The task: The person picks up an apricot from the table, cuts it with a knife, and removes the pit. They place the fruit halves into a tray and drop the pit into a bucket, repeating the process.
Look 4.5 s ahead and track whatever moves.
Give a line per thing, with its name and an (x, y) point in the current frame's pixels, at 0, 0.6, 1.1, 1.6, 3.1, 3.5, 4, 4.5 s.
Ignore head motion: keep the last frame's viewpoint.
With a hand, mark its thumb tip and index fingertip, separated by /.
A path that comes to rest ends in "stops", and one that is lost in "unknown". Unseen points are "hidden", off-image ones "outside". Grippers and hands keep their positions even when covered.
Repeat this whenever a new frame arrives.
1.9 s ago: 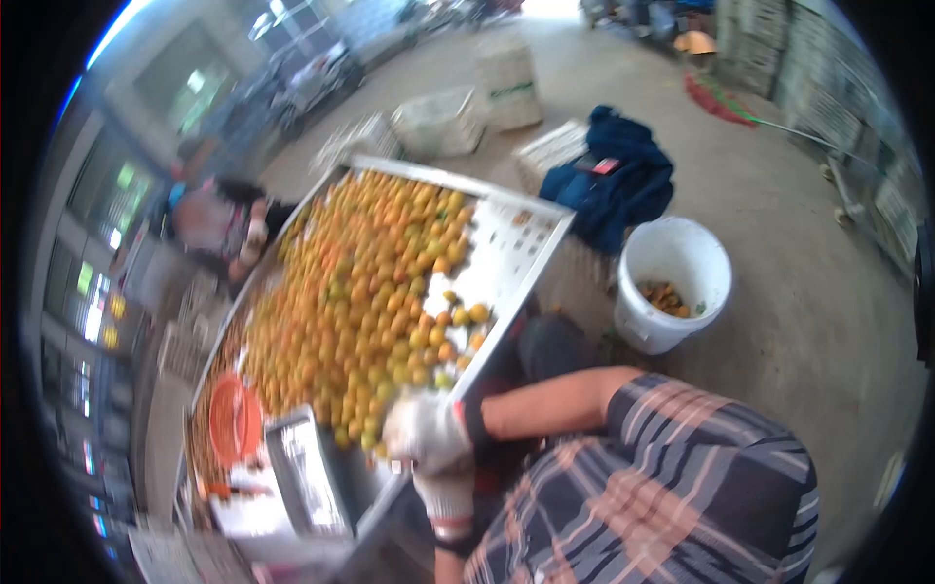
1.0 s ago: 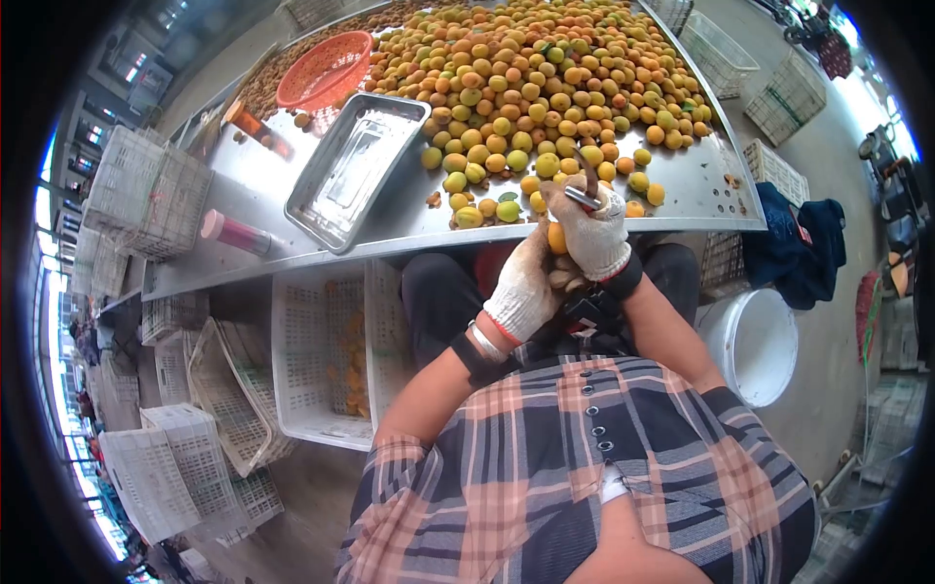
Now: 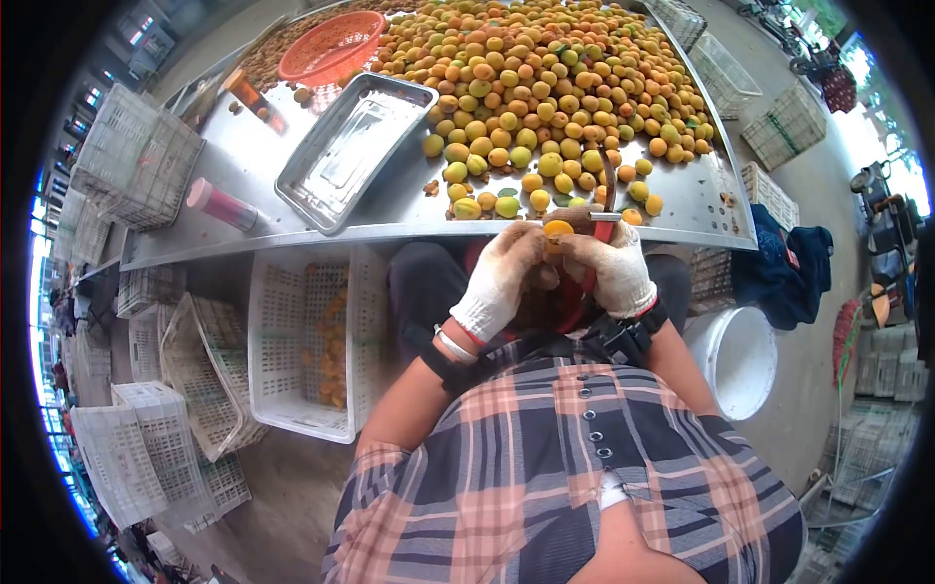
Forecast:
red-handled curved knife: (606, 216) (595, 222) (588, 224) (658, 179) (639, 184) (635, 195) (619, 212) (609, 248)
orange apricot: (557, 231) (542, 236) (533, 234) (527, 256) (551, 279) (561, 281) (568, 284) (564, 268)
left hand: (528, 233)/(541, 231) (527, 237)/(538, 229) (526, 239)/(532, 220) (544, 266)/(536, 238) (571, 288)/(564, 251) (570, 291)/(569, 255) (573, 296)/(590, 258) (566, 280)/(573, 266)
right hand: (567, 239)/(560, 216) (558, 236)/(548, 226) (550, 244)/(544, 232) (630, 170)/(607, 170) (623, 176)/(609, 192) (620, 180)/(600, 198) (608, 197)/(597, 213) (588, 262)/(580, 244)

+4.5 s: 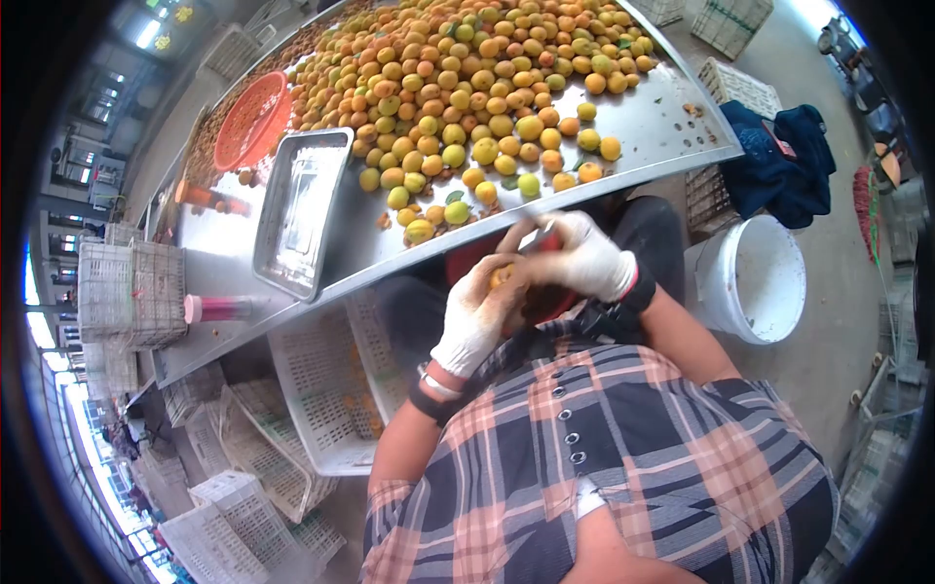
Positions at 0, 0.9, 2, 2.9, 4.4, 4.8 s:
red-handled curved knife: (538, 241) (522, 225) (613, 119) (460, 245) (428, 263) (405, 264)
orange apricot: (503, 276) (483, 277) hidden hidden hidden hidden
yellow-orange apricot: (609, 147) (609, 147) (599, 134) (435, 261) (413, 278) (402, 280)
left hand: (514, 283)/(520, 264) (496, 275)/(502, 258) (446, 222)/(450, 213) (407, 262)/(444, 242) (396, 269)/(423, 266) (399, 279)/(409, 265)
right hand: (516, 267)/(506, 248) (499, 252)/(497, 254) (596, 144)/(598, 134) (461, 262)/(461, 254) (419, 282)/(434, 271) (399, 270)/(419, 294)

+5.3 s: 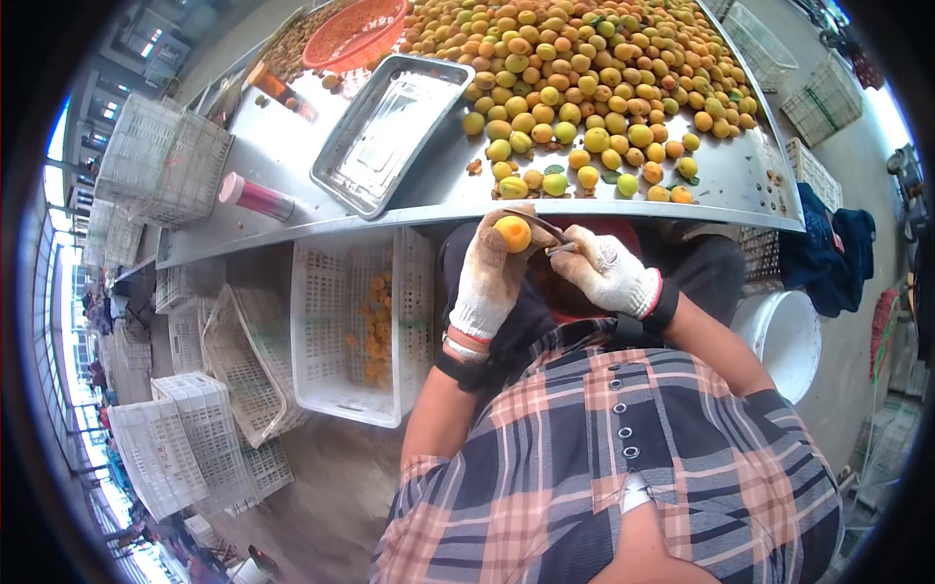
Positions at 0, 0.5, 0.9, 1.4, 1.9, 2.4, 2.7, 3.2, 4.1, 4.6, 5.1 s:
red-handled curved knife: (562, 242) (590, 239) (593, 235) (584, 217) (600, 207) (604, 201) (604, 199) (606, 202) (619, 213) (613, 226) (633, 216)
yellow-orange apricot: (511, 232) (550, 218) (566, 211) (568, 194) (587, 180) (593, 173) (585, 170) (595, 178) (604, 184) (597, 194) (601, 193)
left hand: (486, 233)/(527, 213) (535, 219)/(563, 196) (561, 204)/(576, 191) (553, 181)/(565, 163) (590, 176)/(589, 160) (580, 160)/(602, 155) (586, 163)/(584, 152) (596, 171)/(606, 167) (620, 196)/(610, 169) (618, 203)/(613, 183) (620, 204)/(600, 172)
right hand: (557, 264)/(556, 252) (582, 263)/(583, 246) (584, 259)/(587, 242) (575, 240)/(582, 226) (585, 227)/(589, 205) (589, 226)/(589, 204) (595, 219)/(595, 209) (592, 223)/(594, 210) (609, 229)/(609, 218) (607, 243)/(595, 249) (618, 235)/(613, 218)

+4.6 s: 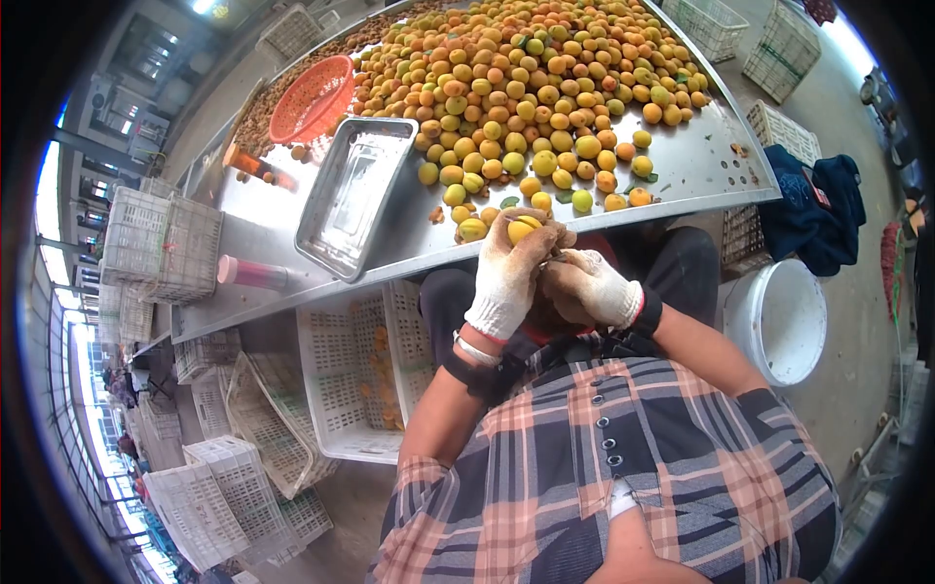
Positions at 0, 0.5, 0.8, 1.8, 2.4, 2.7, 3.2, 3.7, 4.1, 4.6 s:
red-handled curved knife: (552, 254) (568, 241) (568, 192) (520, 218) (526, 196) (518, 213) (512, 201) (591, 194) (614, 187) (588, 206)
yellow-orange apricot: (524, 231) (527, 229) (544, 219) hidden hidden hidden hidden (535, 212) (548, 226) (542, 239)
left hand: (544, 235)/(541, 215) (545, 236)/(526, 207) (543, 232)/(540, 210) (518, 229)/(546, 222) (522, 220)/(543, 212) (526, 226)/(542, 213) (517, 210)/(544, 227) (505, 198)/(549, 200) (511, 223)/(535, 214) (524, 245)/(539, 241)
right hand: (548, 272)/(540, 279) (554, 263)/(549, 247) (551, 202)/(568, 201) (525, 229)/(545, 220) (524, 206)/(546, 203) (511, 217)/(533, 210) (523, 229)/(527, 222) (554, 194)/(552, 188) (575, 193)/(566, 184) (558, 216)/(549, 212)

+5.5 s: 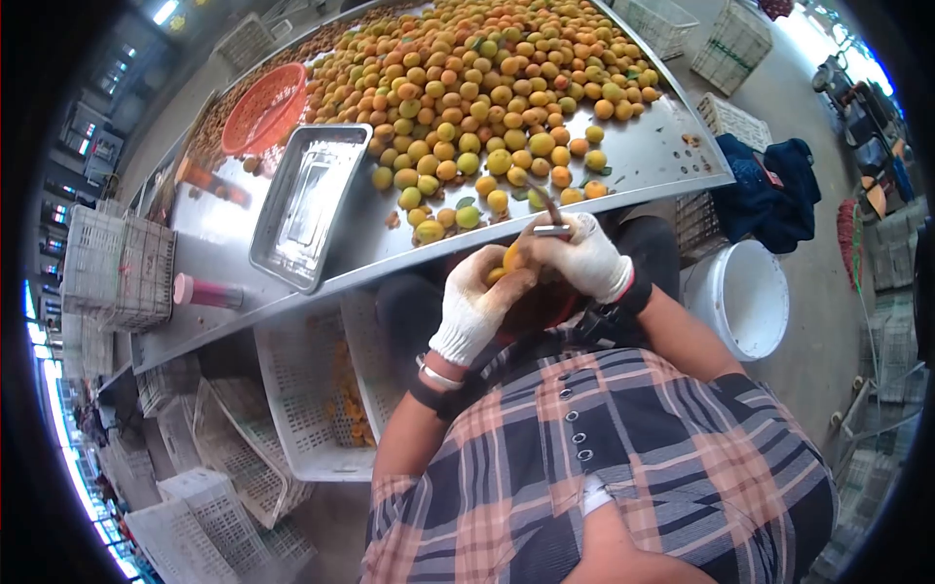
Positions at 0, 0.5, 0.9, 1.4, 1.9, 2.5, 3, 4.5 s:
red-handled curved knife: (554, 229) (563, 228) (538, 236) (526, 240) (560, 178) (559, 196) (556, 210) (582, 204)
yellow-orange apricot: (510, 261) (519, 268) (511, 263) (489, 269) (498, 274) (517, 280) (525, 283) hidden
left hand: (527, 276)/(522, 263) (534, 267)/(529, 257) (330, 344)/(317, 345) (498, 277)/(488, 254) (512, 280)/(504, 254) (525, 287)/(516, 265) (537, 293)/(525, 269) (539, 294)/(527, 261)
right hand: (527, 246)/(516, 246) (547, 251)/(535, 234) (516, 249)/(514, 250) (504, 258)/(500, 258) (519, 176)/(513, 169) (504, 210)/(506, 189) (515, 213)/(514, 203) (541, 201)/(541, 199)

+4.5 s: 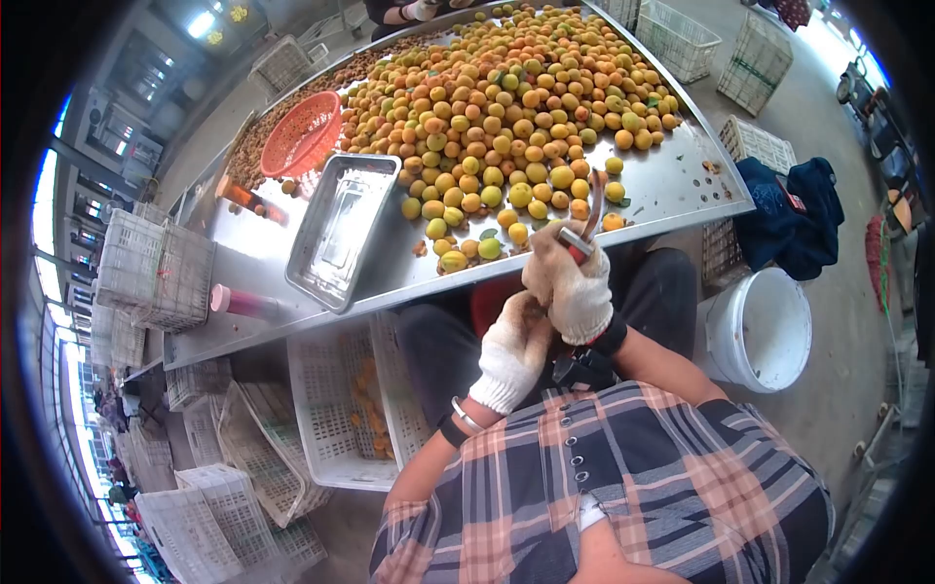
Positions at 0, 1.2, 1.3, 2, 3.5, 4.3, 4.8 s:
red-handled curved knife: (579, 242) (596, 225) (599, 222) (536, 262) (552, 223) (650, 236) (645, 251)
yellow-orange apricot: hidden (540, 317) (535, 312) (517, 295) hidden hidden hidden
green apricot: hidden (553, 230) (553, 230) (553, 230) (552, 231) (625, 246) (626, 254)
green apricot: (489, 248) (489, 248) (489, 248) (489, 248) (489, 248) (497, 244) (599, 262)
left hand: (546, 324)/(535, 293) (554, 324)/(550, 307) (544, 313)/(548, 307) (492, 267)/(521, 264) (339, 362)/(330, 357) (504, 250)/(497, 237) (609, 274)/(604, 253)
right hand: (540, 239)/(541, 238) (579, 213)/(567, 236) (572, 222)/(568, 239) (523, 291)/(520, 274) (557, 233)/(565, 225) (636, 255)/(621, 240) (635, 259)/(620, 245)

